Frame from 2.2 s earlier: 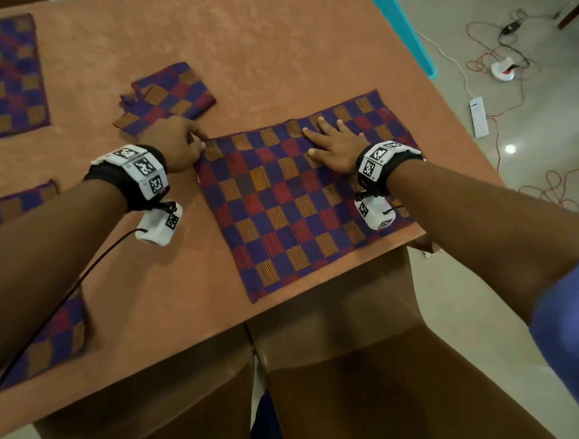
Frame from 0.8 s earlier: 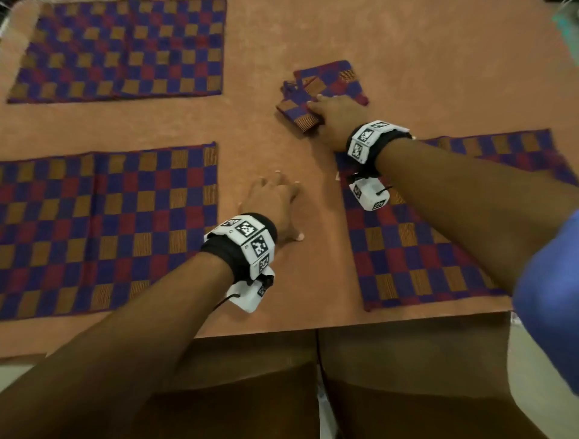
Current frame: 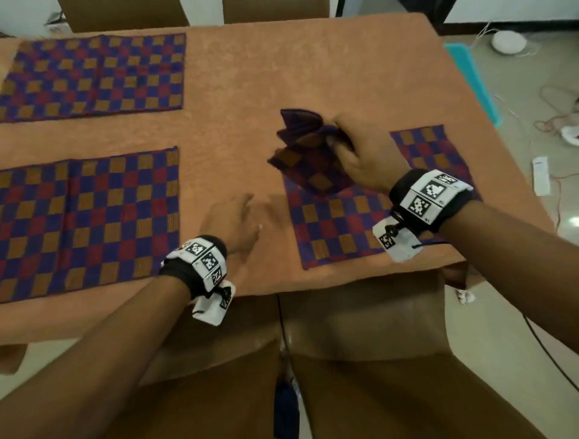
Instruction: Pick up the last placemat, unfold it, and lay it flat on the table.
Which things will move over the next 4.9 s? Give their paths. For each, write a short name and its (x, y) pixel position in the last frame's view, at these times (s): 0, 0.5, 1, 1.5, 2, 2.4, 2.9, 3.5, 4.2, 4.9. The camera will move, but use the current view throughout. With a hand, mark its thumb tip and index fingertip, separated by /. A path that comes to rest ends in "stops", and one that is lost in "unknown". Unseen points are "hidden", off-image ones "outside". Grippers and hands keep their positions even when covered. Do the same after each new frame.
purple and orange checkered placemat: (312, 154) (544, 355) outside outside outside outside outside (575, 64) outside outside
left hand: (260, 223)/(251, 193) (538, 348)/(546, 344) outside outside outside outside outside (545, 59)/(546, 56) (548, 51)/(547, 60) outside
right hand: (333, 139)/(334, 139) (559, 327)/(535, 315) outside outside outside outside outside (569, 52)/(544, 54) outside outside

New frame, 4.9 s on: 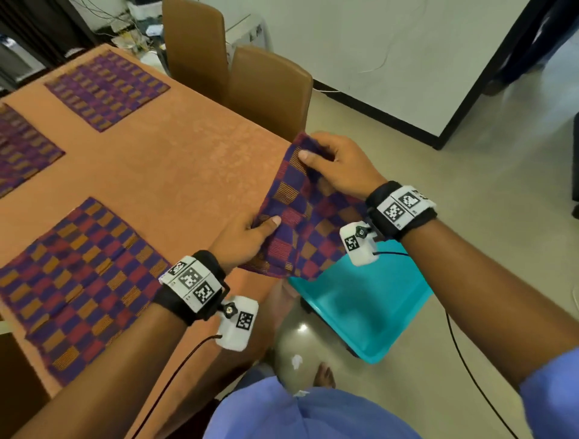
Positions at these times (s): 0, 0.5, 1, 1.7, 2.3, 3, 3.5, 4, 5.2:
purple and orange checkered placemat: (306, 213) (243, 200) (188, 172) (193, 169) (203, 178) (228, 206) (220, 192) (221, 196) (227, 203)
left hand: (279, 216)/(287, 214) (204, 205)/(214, 204) (158, 194)/(145, 186) (162, 199)/(165, 190) (175, 226)/(181, 218) (159, 190)/(151, 190) (150, 178)/(148, 171) (148, 191)/(145, 196) (165, 180)/(165, 174)
right hand: (301, 152)/(295, 151) (260, 160)/(255, 155) (203, 162)/(204, 157) (231, 187)/(222, 172) (262, 180)/(246, 181) (240, 143)/(239, 141) (234, 134)/(221, 126) (246, 141)/(244, 146) (212, 159)/(204, 155)

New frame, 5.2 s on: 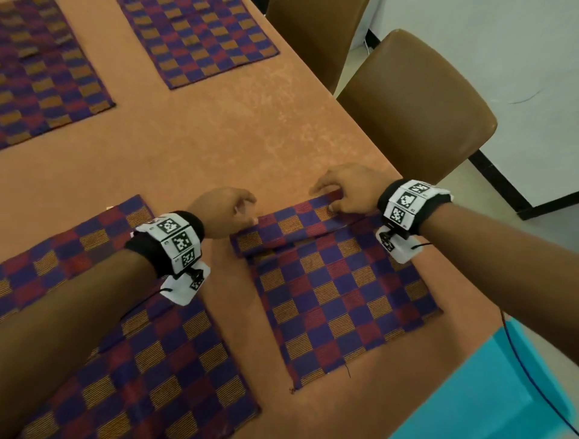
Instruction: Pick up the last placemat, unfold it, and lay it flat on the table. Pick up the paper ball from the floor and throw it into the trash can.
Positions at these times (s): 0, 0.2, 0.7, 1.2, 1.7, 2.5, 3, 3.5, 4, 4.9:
purple and orange checkered placemat: (333, 285) (334, 284) (328, 260) (320, 245) (327, 259) (351, 263) (335, 247) (357, 275) (382, 371) hidden
left hand: (256, 219)/(254, 201) (262, 230)/(258, 224) (249, 197)/(249, 189) (248, 214)/(242, 189) (281, 285)/(280, 241) (306, 264)/(292, 212) (297, 234)/(285, 174) (304, 300)/(293, 259) outside outside
right hand: (329, 208)/(316, 193) (338, 211)/(324, 205) (331, 159)/(327, 154) (358, 186)/(355, 171) (408, 287)/(420, 291) (389, 243)/(386, 222) (321, 208)/(321, 171) (341, 270)/(344, 246) outside outside

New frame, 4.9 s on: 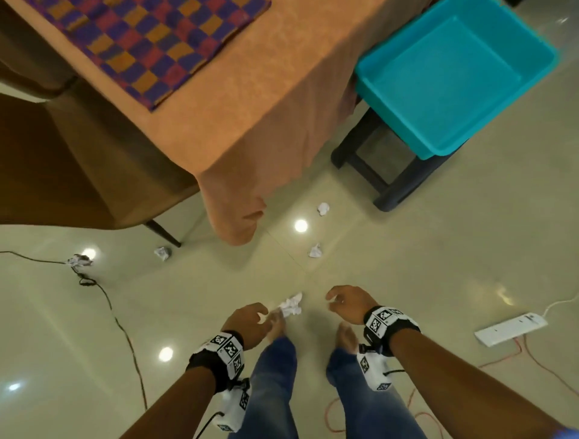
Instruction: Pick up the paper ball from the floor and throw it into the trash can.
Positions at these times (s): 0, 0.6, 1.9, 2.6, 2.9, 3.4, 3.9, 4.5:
crumpled paper ball: (290, 305) (302, 301) (291, 273) (284, 259) (255, 301) (77, 394) outside hidden
crumpled paper ball: (323, 209) (323, 209) (304, 245) (326, 249) (323, 274) (195, 323) (69, 287) hidden
crumpled paper ball: (315, 252) (315, 252) (294, 269) hidden hidden hidden hidden hidden
left hand: (273, 321)/(268, 314) (307, 293)/(305, 288) (291, 274)/(291, 270) (292, 253)/(284, 266) (262, 300)/(253, 297) (93, 398)/(94, 381) outside outside/(4, 307)
right hand: (330, 308)/(326, 303) (318, 231)/(318, 219) (307, 252)/(304, 250) (326, 256)/(320, 258) (321, 285)/(316, 288) (186, 337)/(185, 338) (18, 298)/(53, 303) (67, 265)/(73, 260)

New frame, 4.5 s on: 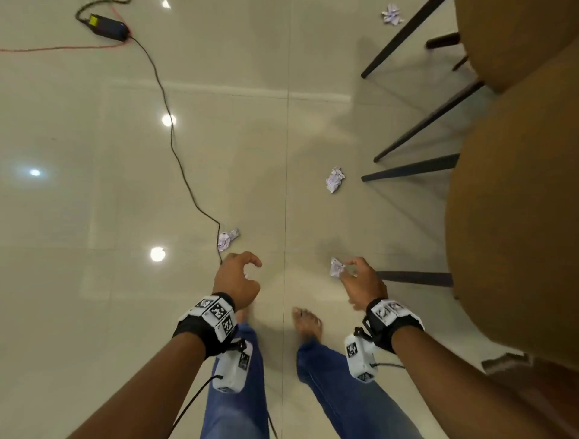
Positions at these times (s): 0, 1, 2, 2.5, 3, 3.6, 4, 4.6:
crumpled paper ball: (337, 267) (327, 186) hidden hidden hidden hidden hidden hidden
crumpled paper ball: (228, 239) (260, 218) (159, 50) outside outside outside outside outside
crumpled paper ball: (336, 179) (337, 174) (290, 105) outside outside outside outside (395, 13)
left hand: (247, 287)/(260, 268) (266, 217)/(258, 220) (184, 47)/(154, 60) outside outside outside outside outside
right hand: (341, 273)/(342, 266) (322, 191)/(326, 186) (278, 92)/(284, 97) outside outside outside outside outside/(404, 15)

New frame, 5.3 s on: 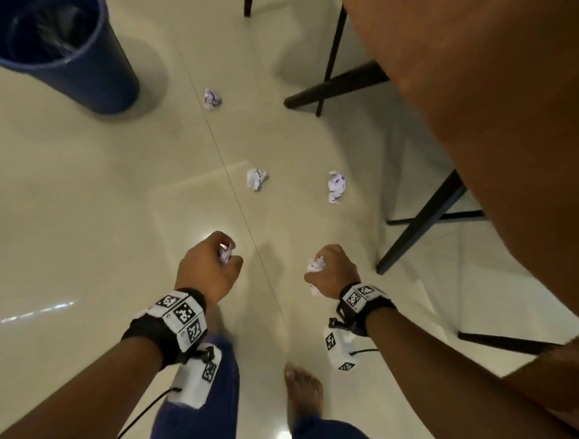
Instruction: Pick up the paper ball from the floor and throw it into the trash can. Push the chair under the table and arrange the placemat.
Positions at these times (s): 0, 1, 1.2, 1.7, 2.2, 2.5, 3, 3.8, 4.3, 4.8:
crumpled paper ball: (224, 253) (247, 207) (209, 198) (77, 100) (84, 72) (77, 77) outside (42, 40) (44, 46) (44, 46)
crumpled paper ball: (336, 186) (315, 200) (287, 206) (197, 83) hidden hidden hidden hidden hidden hidden
crumpled paper ball: (212, 99) (212, 99) (212, 99) (212, 99) (211, 103) (210, 110) (61, 2) (74, 52) stops
left hand: (235, 257)/(235, 250) (246, 194)/(250, 184) (205, 181)/(203, 175) (44, 38)/(32, 23) (53, 16)/(41, 4) (45, 27)/(34, 16) outside outside outside outside
right hand: (306, 277)/(316, 265) (308, 205)/(313, 195) (278, 212)/(286, 203) (185, 90)/(192, 77) (189, 98)/(197, 88) (186, 101)/(184, 95) outside (77, 6)/(72, 11) outside outside

